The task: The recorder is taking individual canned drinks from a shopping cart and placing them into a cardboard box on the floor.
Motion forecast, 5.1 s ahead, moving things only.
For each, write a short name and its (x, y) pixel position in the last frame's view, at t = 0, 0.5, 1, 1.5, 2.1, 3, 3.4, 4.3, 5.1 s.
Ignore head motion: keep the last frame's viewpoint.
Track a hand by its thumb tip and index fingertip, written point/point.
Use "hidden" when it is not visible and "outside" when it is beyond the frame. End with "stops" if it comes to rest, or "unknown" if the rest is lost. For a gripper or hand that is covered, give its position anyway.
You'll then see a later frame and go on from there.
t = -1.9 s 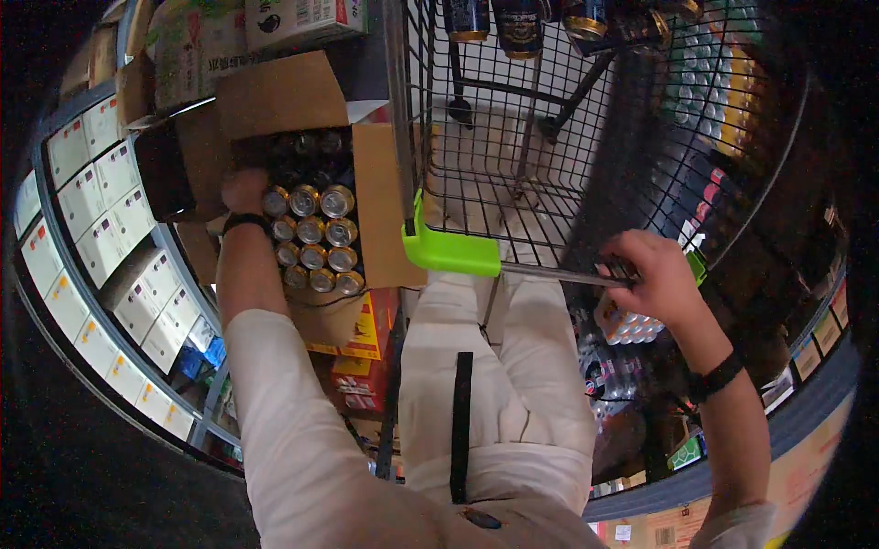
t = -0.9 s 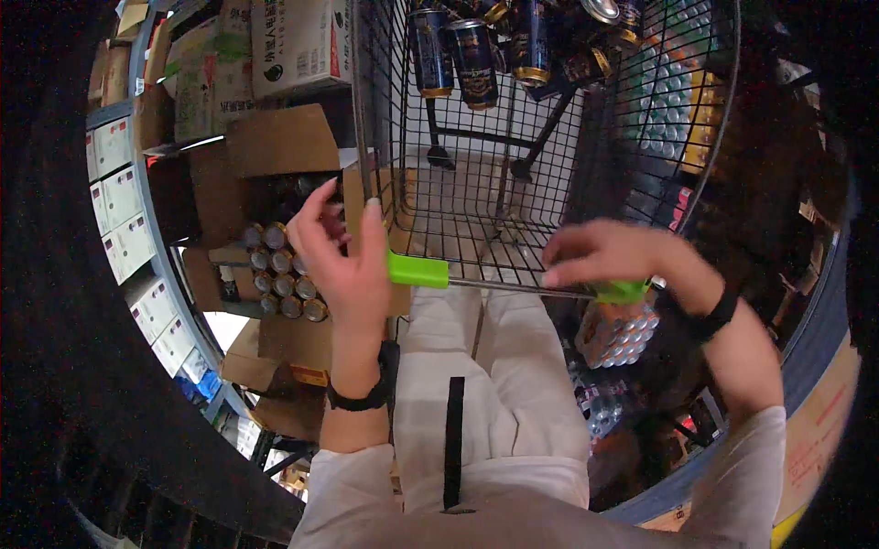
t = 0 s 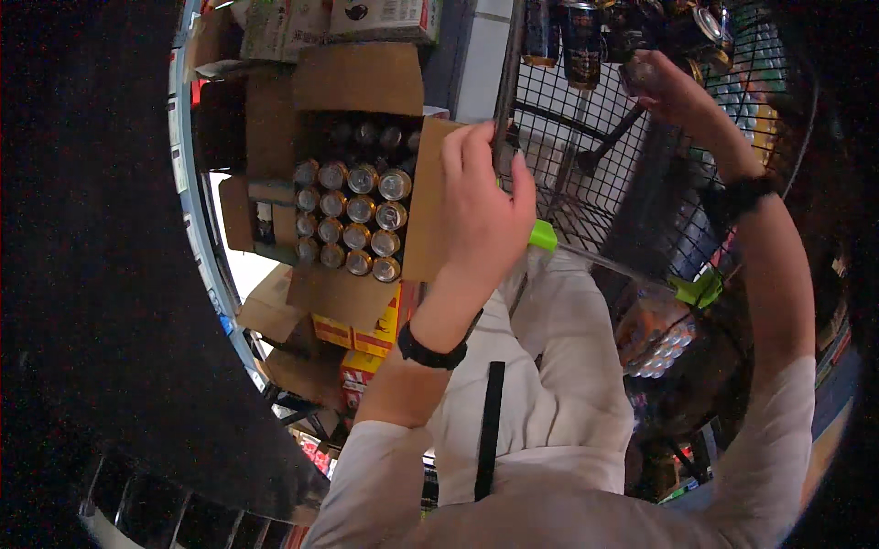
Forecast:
blue and gold drink can: (640, 75) (662, 283) (514, 278) (351, 179) (412, 267) (406, 274) (363, 160) (402, 141) (404, 148)
left hand: (520, 159)/(494, 124) (596, 259)/(637, 195) (476, 310)/(447, 238) (335, 213)/(336, 202) (460, 312)/(430, 217) (366, 319)/(322, 264) (364, 177)/(323, 161) (421, 145)/(394, 124) (412, 167)/(401, 128)
right hand: (643, 64)/(638, 72) (724, 297)/(699, 272) (669, 273)/(656, 254) (644, 293)/(648, 251) (601, 313)/(617, 245) (510, 287)/(489, 218) (661, 291)/(673, 232) (659, 289)/(667, 251) (661, 283)/(672, 252)

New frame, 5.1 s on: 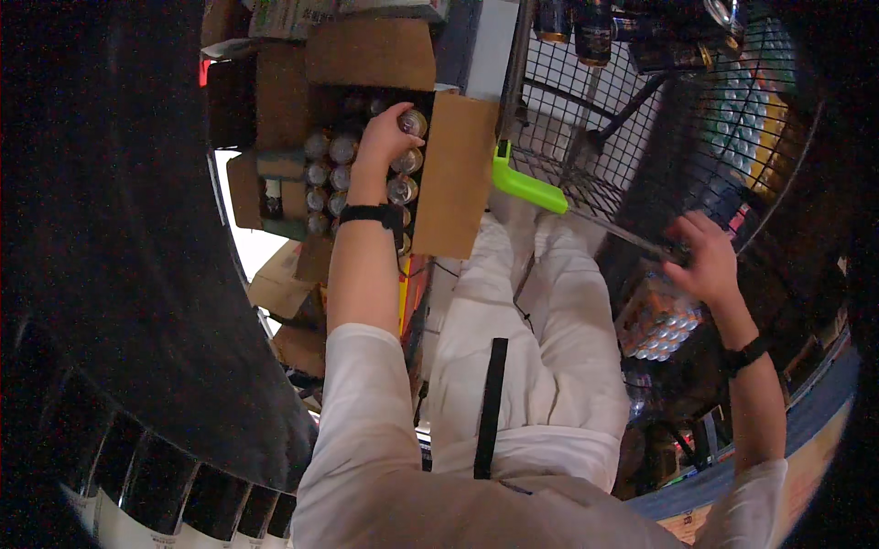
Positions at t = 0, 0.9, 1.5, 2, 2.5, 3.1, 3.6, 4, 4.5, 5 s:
blue and gold drink can: (592, 30) (585, 28) (582, 27) (711, 1) (348, 109) (364, 125) (365, 129) (370, 131) (374, 126) (377, 119)
left hand: (421, 144)/(409, 105) (663, 45)/(611, 3) (603, 17)/outside (716, 39)/outside (301, 74)/(337, 61) (373, 109)/(358, 107) (392, 109)/(384, 106) (388, 106)/(386, 109) (390, 100)/(389, 101) (366, 93)/(356, 92)
right hand: (669, 263)/(681, 232) (640, 261)/(651, 226) (635, 265)/(650, 235) (645, 262)/(654, 222) (659, 262)/(667, 227) (660, 272)/(669, 223) (662, 282)/(674, 239) (660, 285)/(673, 245) (661, 288)/(675, 244) (654, 279)/(663, 233)

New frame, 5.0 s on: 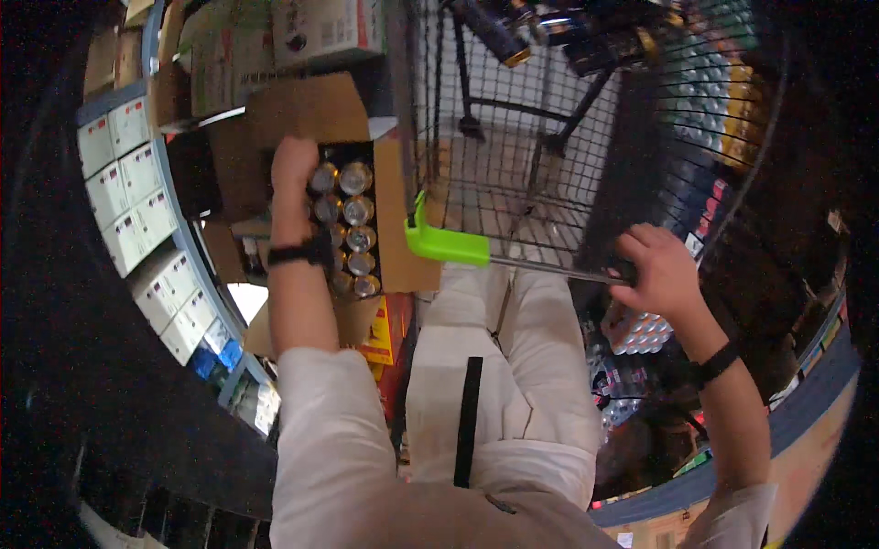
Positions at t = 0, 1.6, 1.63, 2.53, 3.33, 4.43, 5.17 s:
blue and gold drink can: (492, 30) (503, 38) (500, 34) (276, 220) (304, 177) (293, 177) (293, 177)
left hand: (314, 147)/(306, 146) (502, 4)/(509, 16) (498, 2)/(507, 13) (273, 238)/(272, 232) (312, 157)/(298, 159) (272, 141)/(263, 144) (659, 17)/outside
right hand: (614, 290)/(620, 241) (604, 284)/(610, 244) (604, 284)/(610, 244) (625, 274)/(631, 230) (626, 287)/(637, 241) (610, 288)/(615, 246) (594, 291)/(600, 248)

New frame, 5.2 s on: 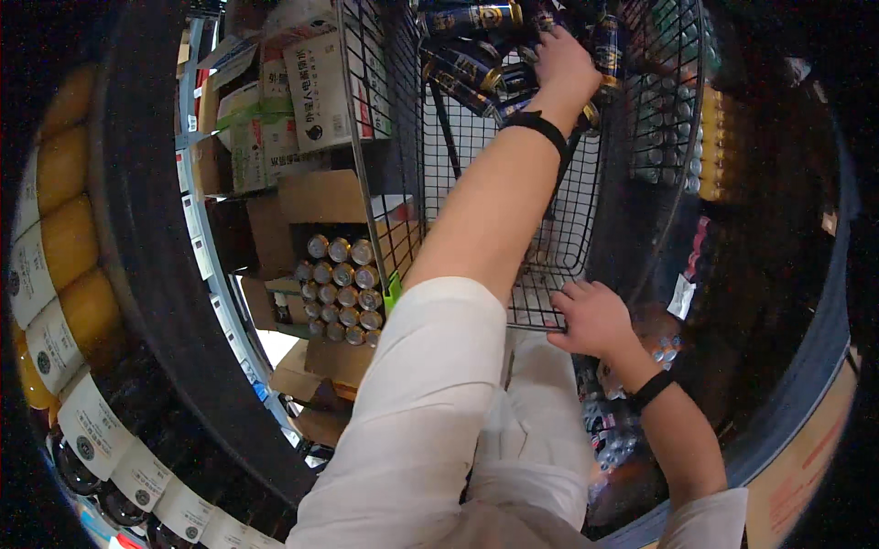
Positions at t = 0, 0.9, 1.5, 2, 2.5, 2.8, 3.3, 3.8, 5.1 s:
blue and gold drink can: (556, 58) (317, 256) (309, 279) (286, 268) (289, 259) (291, 253) (294, 250) hidden hidden
left hand: (601, 77)/(551, 27) (244, 258)/(296, 192) (301, 266)/(293, 258) (296, 241)/(291, 238) (305, 238)/(298, 238) (305, 234)/(298, 235) (307, 233)/(298, 233) (305, 225)/(286, 218) (325, 249)/(320, 222)
right hand: (553, 337)/(558, 300) (568, 326)/(573, 299) (572, 328)/(576, 294) (571, 337)/(574, 300) (571, 345)/(576, 309) (569, 347)/(578, 307) (569, 346)/(583, 305) (570, 340)/(580, 301) (575, 335)/(581, 295)

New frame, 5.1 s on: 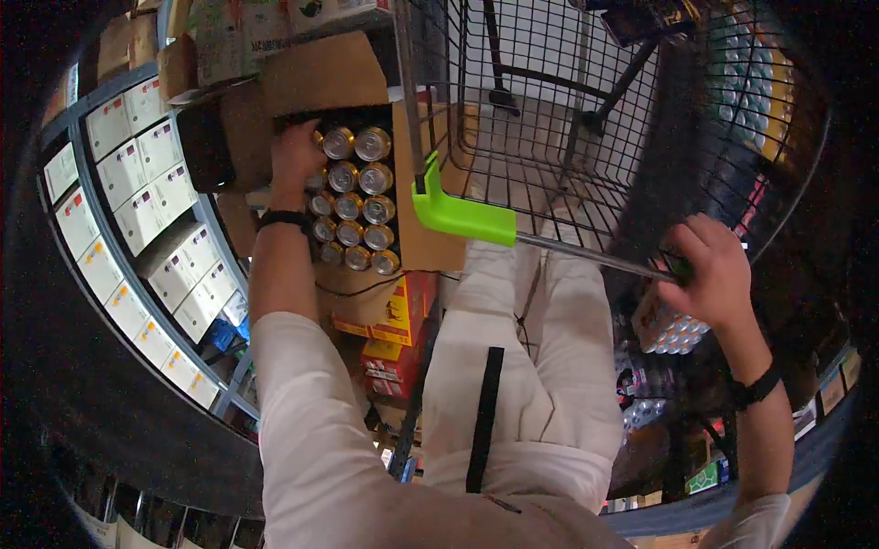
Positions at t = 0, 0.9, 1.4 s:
left hand: (321, 151)/(315, 119) (313, 173)/(280, 164) (352, 207)/(321, 219)
right hand: (662, 286)/(675, 234) (661, 275)/(673, 226) (672, 261)/(683, 211)

